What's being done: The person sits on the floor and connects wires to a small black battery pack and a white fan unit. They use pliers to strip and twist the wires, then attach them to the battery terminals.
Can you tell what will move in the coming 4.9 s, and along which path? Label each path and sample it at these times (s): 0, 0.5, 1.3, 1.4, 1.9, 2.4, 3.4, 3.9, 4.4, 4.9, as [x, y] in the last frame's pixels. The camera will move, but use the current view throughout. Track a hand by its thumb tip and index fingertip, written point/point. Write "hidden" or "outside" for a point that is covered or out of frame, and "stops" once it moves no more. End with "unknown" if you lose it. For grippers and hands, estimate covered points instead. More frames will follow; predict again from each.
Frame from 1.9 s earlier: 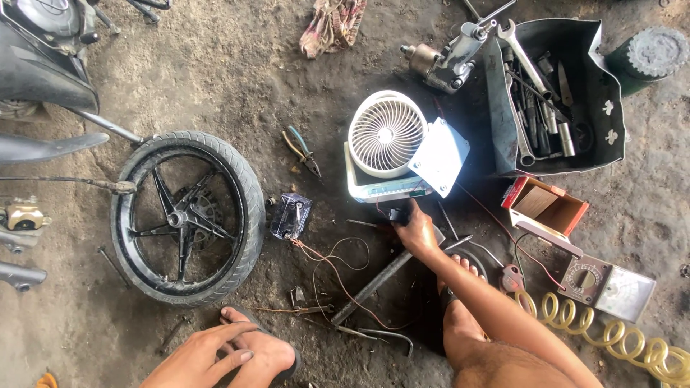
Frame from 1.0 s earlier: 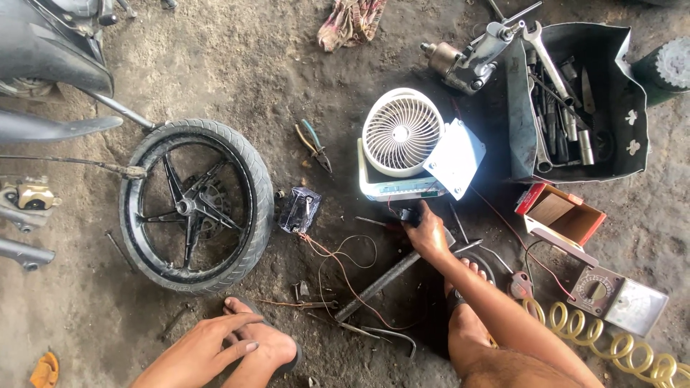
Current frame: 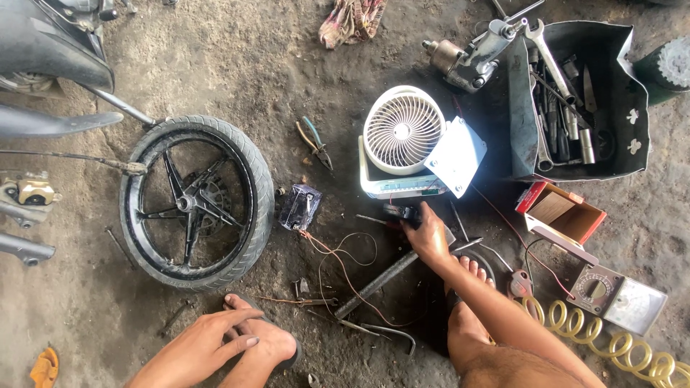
left hand: [247, 341]/[256, 322] [247, 337]/[256, 317] [252, 341]/[258, 320] [252, 340]/[259, 319] [252, 340]/[261, 319] [253, 340]/[260, 320] [284, 353]/[291, 331] [388, 227]/[378, 215] [401, 223]/[396, 216] [402, 226]/[398, 219]
right hand: [405, 225]/[416, 214] [409, 224]/[415, 202] [403, 209]/[407, 200] [404, 209]/[408, 199] [410, 206]/[415, 194] [396, 202]/[416, 190] [397, 214]/[406, 196] [412, 211]/[414, 217] [415, 205]/[414, 209] [420, 206]/[417, 203]

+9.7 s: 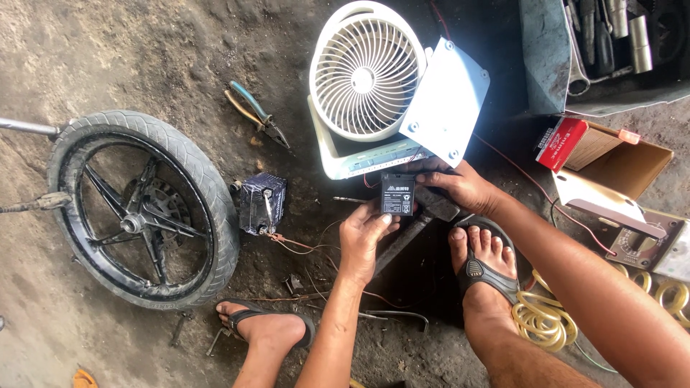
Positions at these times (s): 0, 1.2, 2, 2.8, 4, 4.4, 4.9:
small black battery: [398, 195] [399, 195] [399, 194] [397, 196] [377, 194] [375, 198] [375, 201]
left hand: [390, 218]/[387, 201] [391, 217]/[388, 201] [390, 217]/[387, 201] [401, 210]/[389, 193] [394, 214]/[376, 180] [397, 218]/[371, 181] [392, 220]/[370, 183]
right hand: [415, 177]/[407, 172] [413, 178]/[408, 174] [413, 178]/[409, 175] [412, 188]/[405, 176] [392, 212]/[392, 196] [393, 215]/[389, 202] [395, 222]/[389, 200]

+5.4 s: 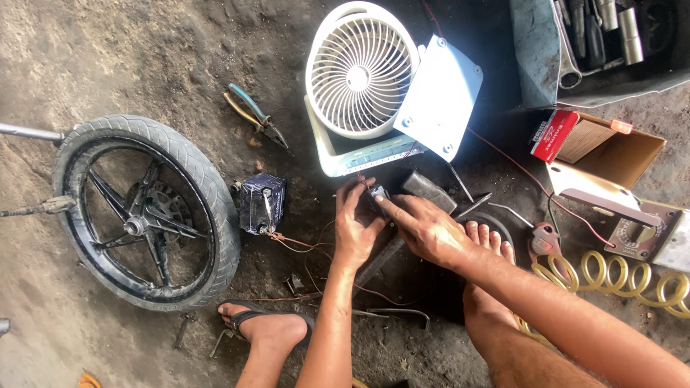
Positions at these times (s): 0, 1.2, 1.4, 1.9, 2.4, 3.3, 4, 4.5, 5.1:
left hand: [388, 221]/[376, 182] [375, 204]/[383, 178] [376, 200]/[380, 178] [376, 198]/[379, 180] [377, 196]/[378, 182] [377, 203]/[370, 178] [387, 215]/[361, 196] [376, 214]/[358, 199] [374, 210]/[356, 196]
right hand: [400, 222]/[382, 201] [392, 236]/[380, 202] [393, 236]/[380, 205] [391, 236]/[379, 207] [391, 235]/[379, 204] [395, 231]/[391, 192] [393, 220]/[391, 182] [393, 224]/[390, 190] [394, 227]/[388, 194]

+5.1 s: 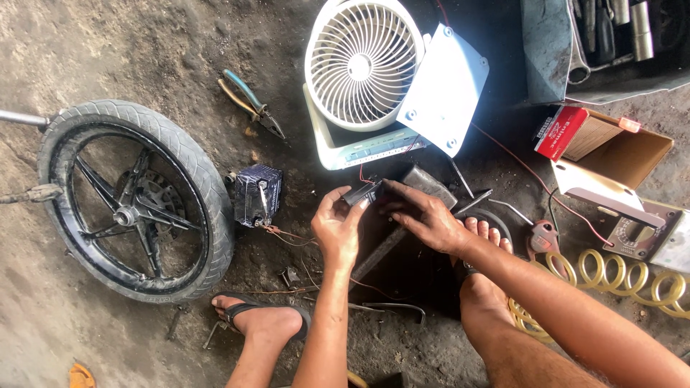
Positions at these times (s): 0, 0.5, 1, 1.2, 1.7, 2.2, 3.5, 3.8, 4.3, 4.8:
left hand: [370, 203]/[352, 189] [364, 199]/[349, 187] [363, 198]/[349, 187] [365, 203]/[353, 192] [370, 211]/[355, 195] [377, 212]/[358, 195] [349, 170]/[366, 189] [347, 170]/[366, 189] [344, 170]/[364, 186] [351, 171]/[363, 189]
right hand: [390, 221]/[384, 188] [392, 222]/[385, 191] [393, 222]/[385, 191] [392, 209]/[386, 185] [385, 187]/[383, 179] [386, 185]/[385, 180] [382, 179]/[385, 187] [382, 182]/[385, 191] [386, 189]/[384, 194] [388, 187]/[385, 198]

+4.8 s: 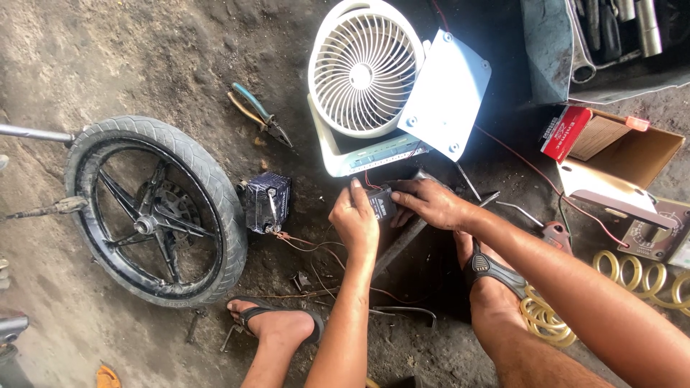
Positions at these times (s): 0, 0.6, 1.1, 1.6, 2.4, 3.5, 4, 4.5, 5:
small black battery: [381, 204] [381, 204] [376, 208] [378, 196] [399, 178] [389, 190] stops
short metal pin: [272, 204] [272, 204] [272, 204] [272, 204] [273, 198] [362, 243] [453, 190] [432, 191] hidden
thin metal probe with pale cord: [378, 313] [378, 313] [378, 313] [378, 313] [378, 313] [378, 313] [388, 293] [377, 273] [372, 237]
left hand: [356, 181]/[369, 197] [355, 181]/[370, 195] [352, 179]/[372, 186] [368, 191]/[366, 173] [293, 200]/[290, 203] [374, 263]/[378, 246] [397, 302]/[373, 311] [380, 279]/[385, 267] [376, 232]/[377, 224]
right hand: [393, 195]/[391, 205] [394, 197]/[392, 207] [392, 205]/[385, 201] [393, 205]/[394, 194] [398, 194]/[401, 173] [365, 298]/[358, 263] [448, 208]/[440, 184] [440, 187]/[437, 189] [403, 186]/[407, 174]

